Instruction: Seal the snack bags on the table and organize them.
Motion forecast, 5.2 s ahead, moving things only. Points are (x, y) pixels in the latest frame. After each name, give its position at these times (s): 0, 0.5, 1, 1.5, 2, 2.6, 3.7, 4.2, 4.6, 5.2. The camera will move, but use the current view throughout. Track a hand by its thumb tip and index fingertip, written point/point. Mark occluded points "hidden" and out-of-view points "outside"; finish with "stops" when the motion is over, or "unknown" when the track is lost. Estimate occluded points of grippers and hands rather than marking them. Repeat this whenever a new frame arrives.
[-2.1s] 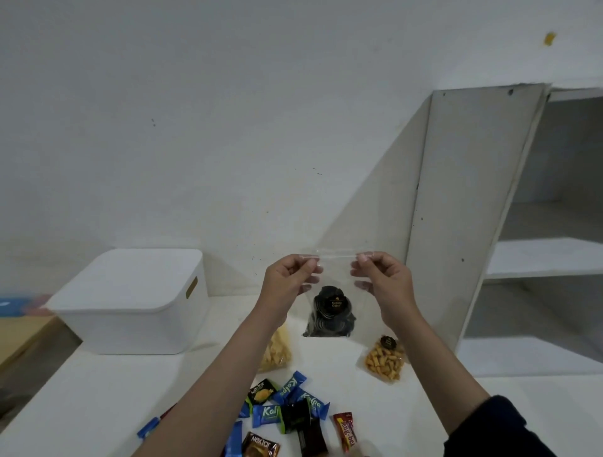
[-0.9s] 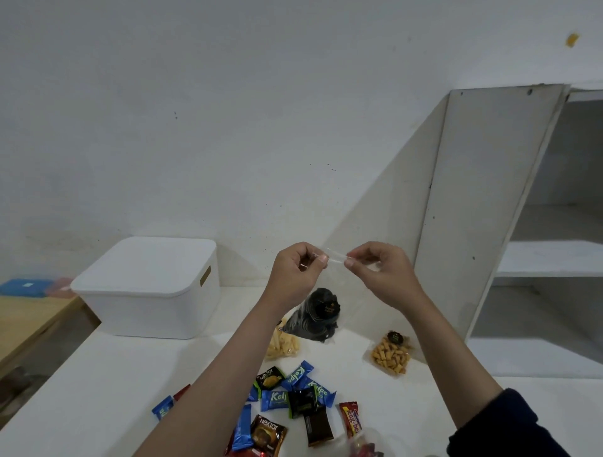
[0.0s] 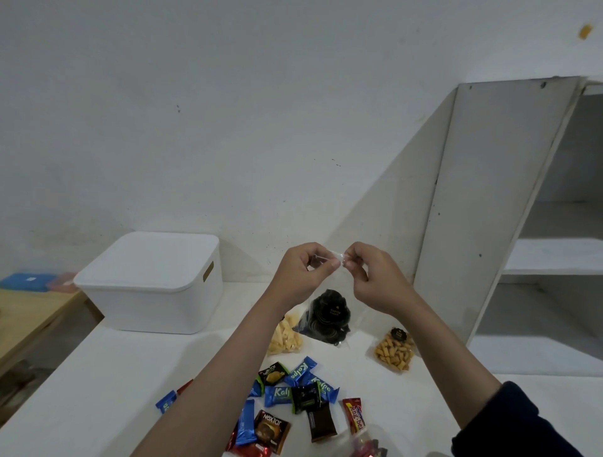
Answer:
clear bag of dark snacks: (327, 311) (326, 317) (320, 312) (321, 317) (339, 324) (339, 322) (325, 333) (324, 324) (328, 322) (320, 329)
left hand: (339, 261)/(337, 262) (326, 267)/(326, 274) (321, 266)/(319, 269) (322, 269)/(319, 269) (330, 278)/(324, 277) (329, 270)/(327, 273) (316, 280)/(306, 280) (316, 275)/(297, 278) (303, 278)/(303, 282) (282, 280)/(303, 275)
right hand: (349, 264)/(345, 268) (333, 268)/(335, 272) (336, 268)/(343, 271) (334, 272)/(338, 268) (342, 273)/(351, 263) (336, 268)/(342, 253) (325, 291)/(356, 276) (334, 283)/(364, 274) (341, 273)/(366, 263) (345, 287)/(348, 276)

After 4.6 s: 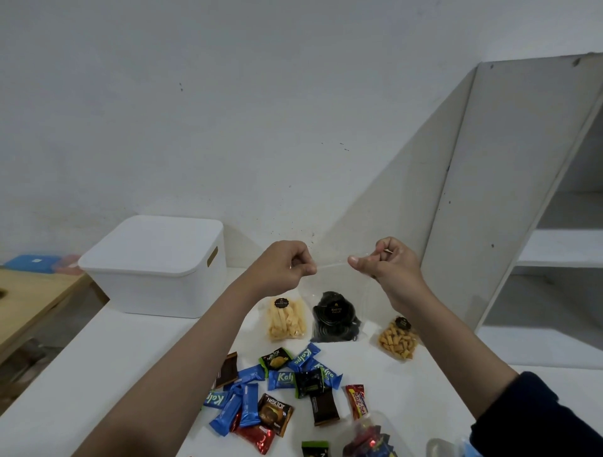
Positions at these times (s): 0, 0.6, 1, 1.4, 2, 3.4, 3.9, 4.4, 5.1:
clear bag of dark snacks: (335, 311) (327, 318) (323, 318) (335, 327) stops
clear bag of golden-brown snacks: (399, 337) (399, 337) (399, 337) (399, 337) (399, 337) (399, 337) (399, 337) (405, 332) (378, 296)
left hand: (311, 266)/(311, 270) (289, 268)/(311, 263) (321, 260)/(314, 249) (337, 290)/(334, 295) (327, 302)/(332, 298) (330, 326)/(316, 319) (339, 316)/(329, 304) (398, 331)/(387, 318) (366, 263)/(369, 258)
right hand: (350, 261)/(376, 251) (353, 276)/(357, 265) (332, 287)/(338, 291) (330, 311)/(342, 309) (340, 307)/(342, 309) (345, 317)/(348, 317) (379, 318)/(382, 307) (418, 327)/(433, 327) (397, 284)/(397, 278)

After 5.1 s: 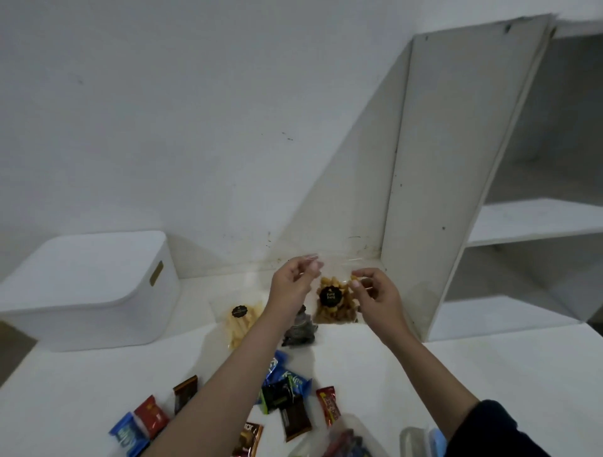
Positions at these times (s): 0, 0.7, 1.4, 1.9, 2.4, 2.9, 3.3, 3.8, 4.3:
clear bag of golden-brown snacks: (334, 297) (311, 306) (292, 306) (302, 310) (298, 316) (284, 321) (278, 318) (282, 325) (286, 320)
left hand: (318, 264)/(320, 258) (285, 256)/(293, 256) (284, 258)/(291, 264) (297, 266)/(300, 270) (295, 270)/(294, 274) (273, 269)/(276, 273) (260, 263)/(274, 267) (284, 279)/(283, 279) (284, 279)/(284, 280)
right hand: (352, 281)/(351, 275) (335, 254)/(334, 263) (318, 256)/(319, 249) (311, 267)/(313, 276) (301, 272)/(307, 280) (292, 276)/(301, 279) (298, 276)/(303, 275) (296, 284)/(300, 277) (307, 281)/(314, 270)

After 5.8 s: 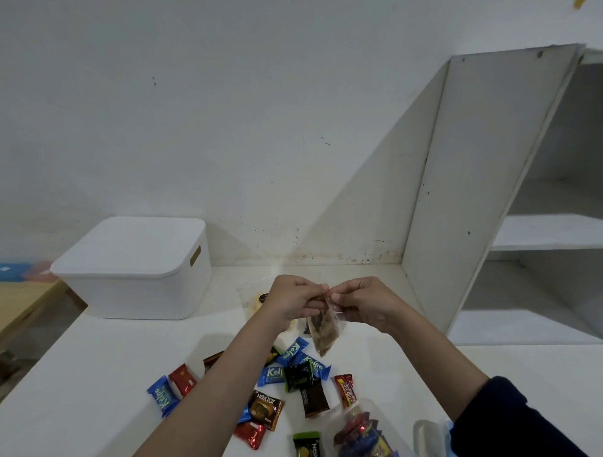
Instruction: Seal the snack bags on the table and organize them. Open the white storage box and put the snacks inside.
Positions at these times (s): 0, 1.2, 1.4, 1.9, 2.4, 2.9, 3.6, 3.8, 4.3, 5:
clear bag of golden-brown snacks: (325, 326) (334, 289) (346, 285) (366, 316) (372, 323) (376, 321) stops
white storage box lid: (134, 245) (134, 245) (134, 245) (134, 245) (134, 245) (134, 245) (134, 245) (134, 245) (148, 247) (155, 235)
left hand: (330, 286)/(326, 294) (331, 255)/(332, 255) (338, 247)/(337, 252) (359, 318)/(350, 317) (367, 330)/(369, 333) (324, 316)/(320, 310) (111, 290)/(93, 296) (74, 268)/(43, 282) (75, 268)/(69, 269) (72, 265)/(60, 263)
right hand: (332, 302)/(328, 301) (332, 306)/(347, 281) (343, 299)/(355, 290) (376, 311)/(376, 313) (385, 323)/(384, 317) (348, 315)/(354, 306) (194, 280)/(208, 275) (177, 265)/(178, 267) (180, 271)/(181, 267) (176, 269)/(173, 265)

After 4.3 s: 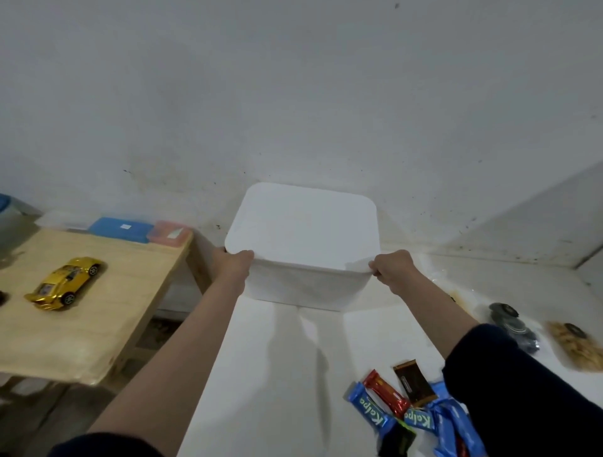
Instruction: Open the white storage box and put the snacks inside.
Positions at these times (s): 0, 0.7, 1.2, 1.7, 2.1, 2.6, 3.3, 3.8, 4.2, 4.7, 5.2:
clear bag of dark snacks: (513, 325) (513, 325) (513, 325) (513, 325) (513, 325) (513, 325) (513, 325) (513, 325) (513, 325) (509, 329) (510, 345)
clear bag of golden-brown snacks: (577, 343) (577, 343) (577, 343) (577, 343) (577, 343) (577, 343) (577, 343) (577, 343) (566, 341) (523, 314) (506, 320)
clear bag of pale yellow stick snacks: (456, 300) (456, 300) (456, 300) (456, 300) (456, 300) (456, 300) (456, 300) (456, 300) (450, 314) (452, 312) (467, 312)
white storage box lid: (305, 226) (309, 211) (305, 230) (248, 356) (262, 390) (261, 387) (261, 374) stops
left hand: (251, 252)/(240, 250) (251, 249)/(232, 243) (232, 258)/(218, 252) (152, 422)/(145, 406) (180, 454)/(167, 453) (195, 451)/(167, 452) outside/(386, 452) (499, 373)/(459, 350) (449, 300)/(412, 305) (452, 304)/(422, 296) (462, 308)/(431, 288)
right hand: (373, 268)/(376, 263) (377, 268)/(376, 263) (369, 280)/(384, 277) (318, 436)/(334, 404) outside/(336, 439) (331, 453)/(340, 439) outside outside (582, 333)/(592, 340) (531, 307)/(543, 316) (514, 317)/(517, 314)

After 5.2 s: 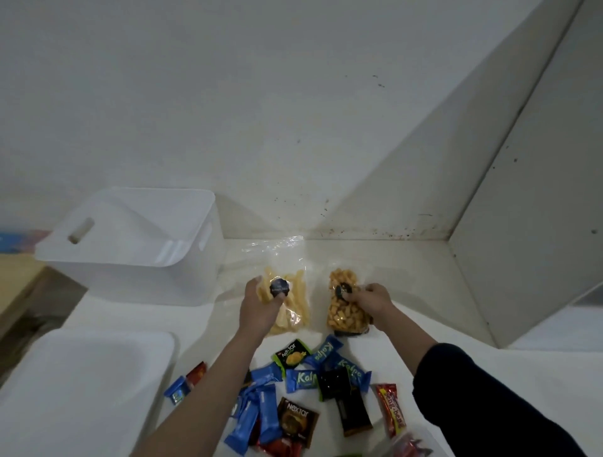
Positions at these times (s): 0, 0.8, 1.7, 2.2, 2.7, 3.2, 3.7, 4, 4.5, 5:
clear bag of dark snacks: (347, 325) hidden (237, 241) (176, 237) (102, 231) (150, 241) (164, 248) (171, 245) stops
clear bag of golden-brown snacks: (347, 300) (241, 231) (267, 244) (199, 208) (127, 221) (163, 239) (176, 249) (166, 252) (171, 241) (171, 241)
clear bag of pale yellow stick snacks: (285, 297) (132, 207) (200, 251) (172, 249) stops
left hand: (282, 292)/(261, 275) (124, 205)/(124, 185) (196, 242)/(183, 246) (145, 186)/(151, 198) (73, 188)/(107, 199) (138, 203)/(165, 220) (151, 208)/(173, 230) (143, 200)/(168, 215) (137, 236)/(166, 243) (325, 449)/outside
right hand: (342, 297)/(356, 293) (223, 233)/(247, 206) (250, 242)/(268, 220) (167, 205)/(202, 183) (85, 201)/(126, 197) (140, 192)/(175, 211) (160, 206)/(188, 208) (161, 199)/(183, 192) (180, 262)/(213, 248) (394, 447)/(418, 431)

